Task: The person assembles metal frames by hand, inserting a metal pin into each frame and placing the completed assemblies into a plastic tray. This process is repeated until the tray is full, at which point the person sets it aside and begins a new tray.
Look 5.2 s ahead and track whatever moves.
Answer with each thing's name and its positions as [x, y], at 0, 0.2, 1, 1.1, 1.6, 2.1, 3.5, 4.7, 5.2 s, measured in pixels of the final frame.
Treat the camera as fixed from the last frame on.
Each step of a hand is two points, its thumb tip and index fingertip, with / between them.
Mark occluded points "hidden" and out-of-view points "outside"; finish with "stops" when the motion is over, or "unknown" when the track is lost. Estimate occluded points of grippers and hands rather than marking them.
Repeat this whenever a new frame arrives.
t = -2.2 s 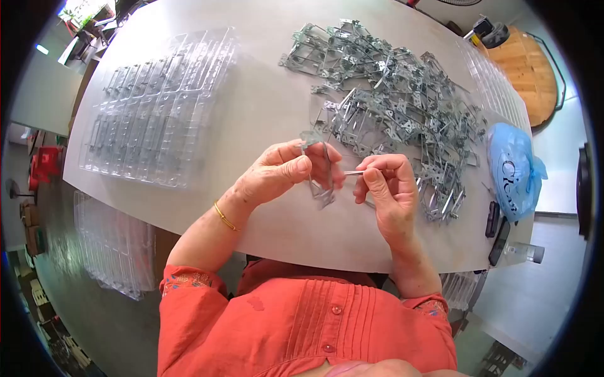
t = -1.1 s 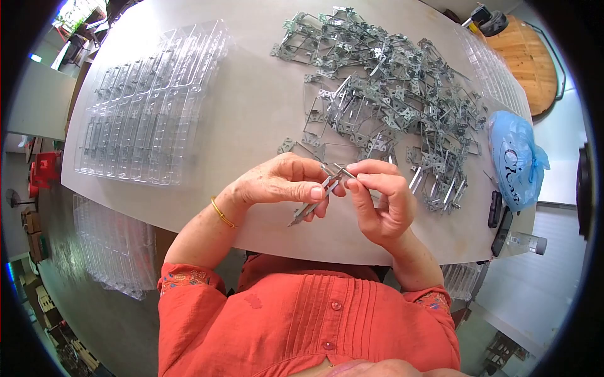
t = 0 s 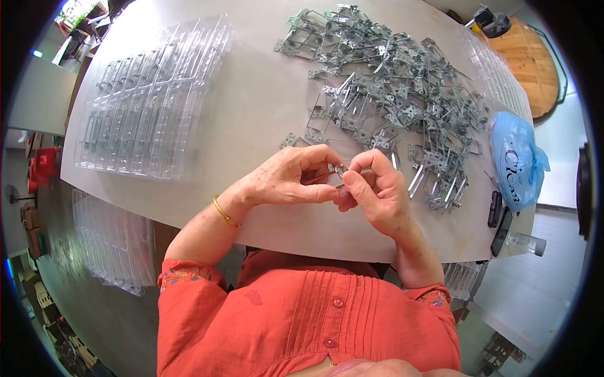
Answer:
metal frame with end plates: [323, 177] [323, 179] [319, 176] [320, 178] [321, 182] [331, 179] [318, 182] [310, 175] [322, 194]
thin metal pin: [343, 171] [349, 168] [369, 161] [365, 161] [356, 163] [349, 165] [356, 167] [358, 167] [352, 194]
left hand: [336, 195]/[341, 173] [335, 201]/[340, 176] [323, 162]/[345, 162] [324, 164]/[346, 165] [325, 174]/[348, 169] [329, 196]/[341, 170] [326, 168]/[342, 174] [323, 189]/[337, 163] [320, 208]/[343, 187]
right hand: [349, 175]/[350, 172] [350, 172]/[358, 174] [369, 168]/[375, 159] [366, 167]/[372, 158] [358, 169]/[365, 163] [355, 176]/[347, 158] [367, 173]/[374, 165] [371, 169]/[379, 168] [353, 195]/[369, 196]

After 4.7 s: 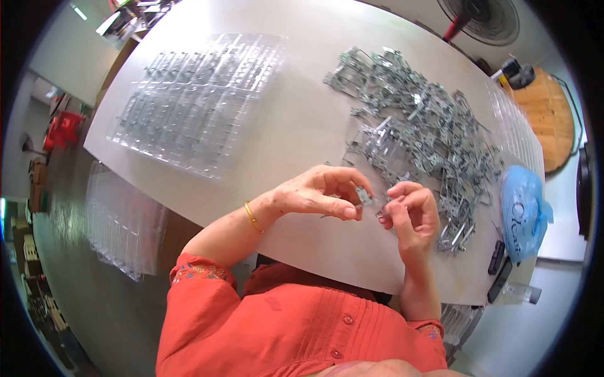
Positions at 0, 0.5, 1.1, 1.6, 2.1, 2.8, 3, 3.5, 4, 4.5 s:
metal frame with end plates: [351, 200] [360, 216] [364, 205] [352, 211] [238, 111] [232, 58] [233, 59] [236, 63] [232, 70] [232, 70]
thin metal pin: [386, 201] [378, 223] hidden hidden hidden hidden hidden hidden hidden hidden
left hand: [355, 215]/[368, 195] [351, 230]/[371, 216] [358, 200]/[361, 196] [355, 211]/[355, 206] [232, 108]/[231, 102] [225, 67]/[227, 64] [228, 68]/[229, 65] [225, 76]/[228, 72] [275, 190]/[286, 173] [285, 283]/[278, 279]
right hand: [397, 204]/[404, 204] [377, 224]/[392, 227] [372, 229]/[379, 240] [366, 226]/[372, 236] [338, 244]/[343, 245] [332, 239]/[342, 240] [331, 240]/[341, 240] [329, 240]/[340, 242] [328, 243]/[333, 242] [319, 255]/[325, 252]

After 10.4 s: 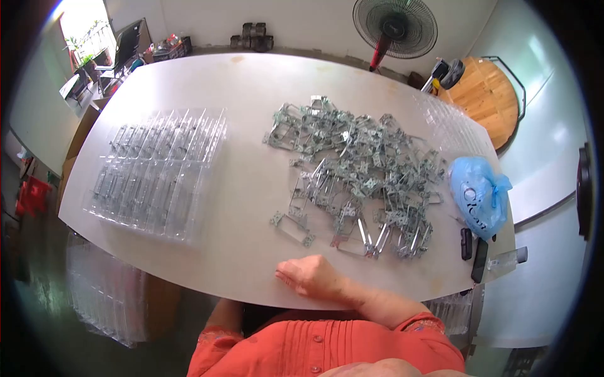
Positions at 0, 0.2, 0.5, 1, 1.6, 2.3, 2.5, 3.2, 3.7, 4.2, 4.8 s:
metal frame with end plates: [299, 197] [299, 197] [299, 197] [299, 197] [299, 197] [295, 191] [296, 210] [303, 227] [314, 221] stops
thin metal pin: hidden hidden hidden hidden hidden hidden hidden [330, 208] [339, 204] [343, 202] [336, 204]
right hand: [283, 275]/[286, 271] [283, 276]/[286, 272] [284, 276]/[288, 272] [286, 282]/[291, 278] [288, 287]/[294, 284] [295, 282]/[300, 276] [324, 243]/[331, 237] [334, 211]/[341, 206] [342, 208]/[350, 202] [352, 206]/[359, 201] [340, 210]/[347, 208]

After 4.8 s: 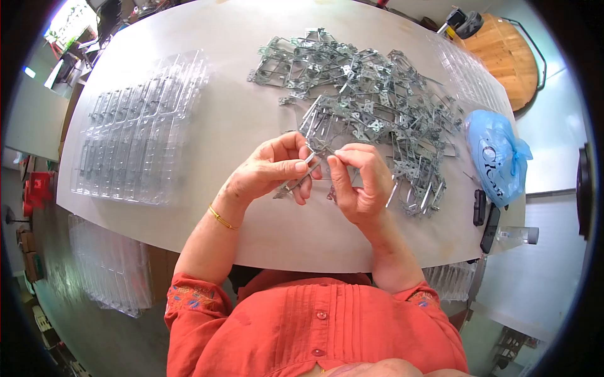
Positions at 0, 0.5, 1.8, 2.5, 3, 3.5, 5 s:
metal frame with end plates: [300, 172] [301, 166] [307, 192] [295, 169] [300, 171] [301, 179] [304, 178]
left hand: [304, 162]/[311, 158] [309, 166]/[318, 147] [314, 208]/[325, 187] [295, 154]/[310, 143] [302, 167]/[316, 148] [305, 181]/[323, 160] [308, 182]/[324, 153]
right hand: [334, 159]/[344, 157] [332, 159]/[334, 169] [332, 159]/[333, 162] [340, 160]/[354, 156] [333, 163]/[344, 164] [337, 154]/[338, 162] [328, 168]/[340, 167]

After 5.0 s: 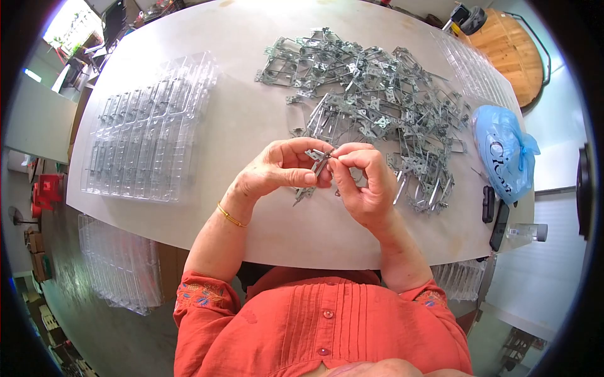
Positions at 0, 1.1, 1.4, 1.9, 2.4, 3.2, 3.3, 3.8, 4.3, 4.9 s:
metal frame with end plates: [311, 173] [299, 139] [316, 155] [310, 150] [312, 154] [313, 165] [311, 167] [309, 155] [313, 151] [321, 158]
thin metal pin: [331, 154] [333, 162] [330, 167] [352, 135] [345, 136] [352, 154] [350, 154] [371, 138] [353, 140] [348, 142]
left hand: [315, 177]/[331, 149] [302, 154]/[302, 119] [299, 138]/[312, 147] [303, 136]/[305, 154] [308, 145]/[316, 154] [322, 173]/[320, 174] [322, 177]/[321, 176] [310, 154]/[315, 164] [303, 143]/[309, 155] [316, 163]/[320, 169]
right hand: [335, 163]/[346, 162] [347, 148]/[345, 150] [339, 155]/[339, 155] [363, 142]/[367, 137] [356, 147]/[362, 144] [347, 149]/[345, 154] [347, 150]/[347, 156] [371, 137]/[373, 138] [354, 149]/[359, 143] [352, 145]/[343, 144]

